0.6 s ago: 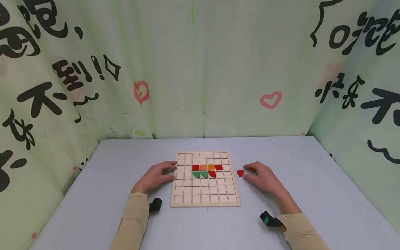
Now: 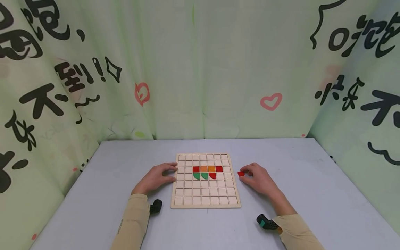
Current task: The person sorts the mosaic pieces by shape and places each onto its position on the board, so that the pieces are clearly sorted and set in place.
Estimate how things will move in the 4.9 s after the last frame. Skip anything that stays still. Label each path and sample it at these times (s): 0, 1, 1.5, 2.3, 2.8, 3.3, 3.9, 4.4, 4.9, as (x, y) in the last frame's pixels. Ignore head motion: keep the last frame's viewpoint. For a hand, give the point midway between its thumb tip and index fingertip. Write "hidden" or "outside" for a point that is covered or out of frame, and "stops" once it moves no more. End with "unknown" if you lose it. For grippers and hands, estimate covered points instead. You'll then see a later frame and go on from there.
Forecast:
red quarter-circle mosaic piece: (241, 174) (242, 173) (242, 172) (241, 172) (236, 171) (225, 175) (220, 176) stops
right hand: (245, 173) (246, 170) (247, 171) (246, 171) (241, 171) (231, 174) (227, 176) stops

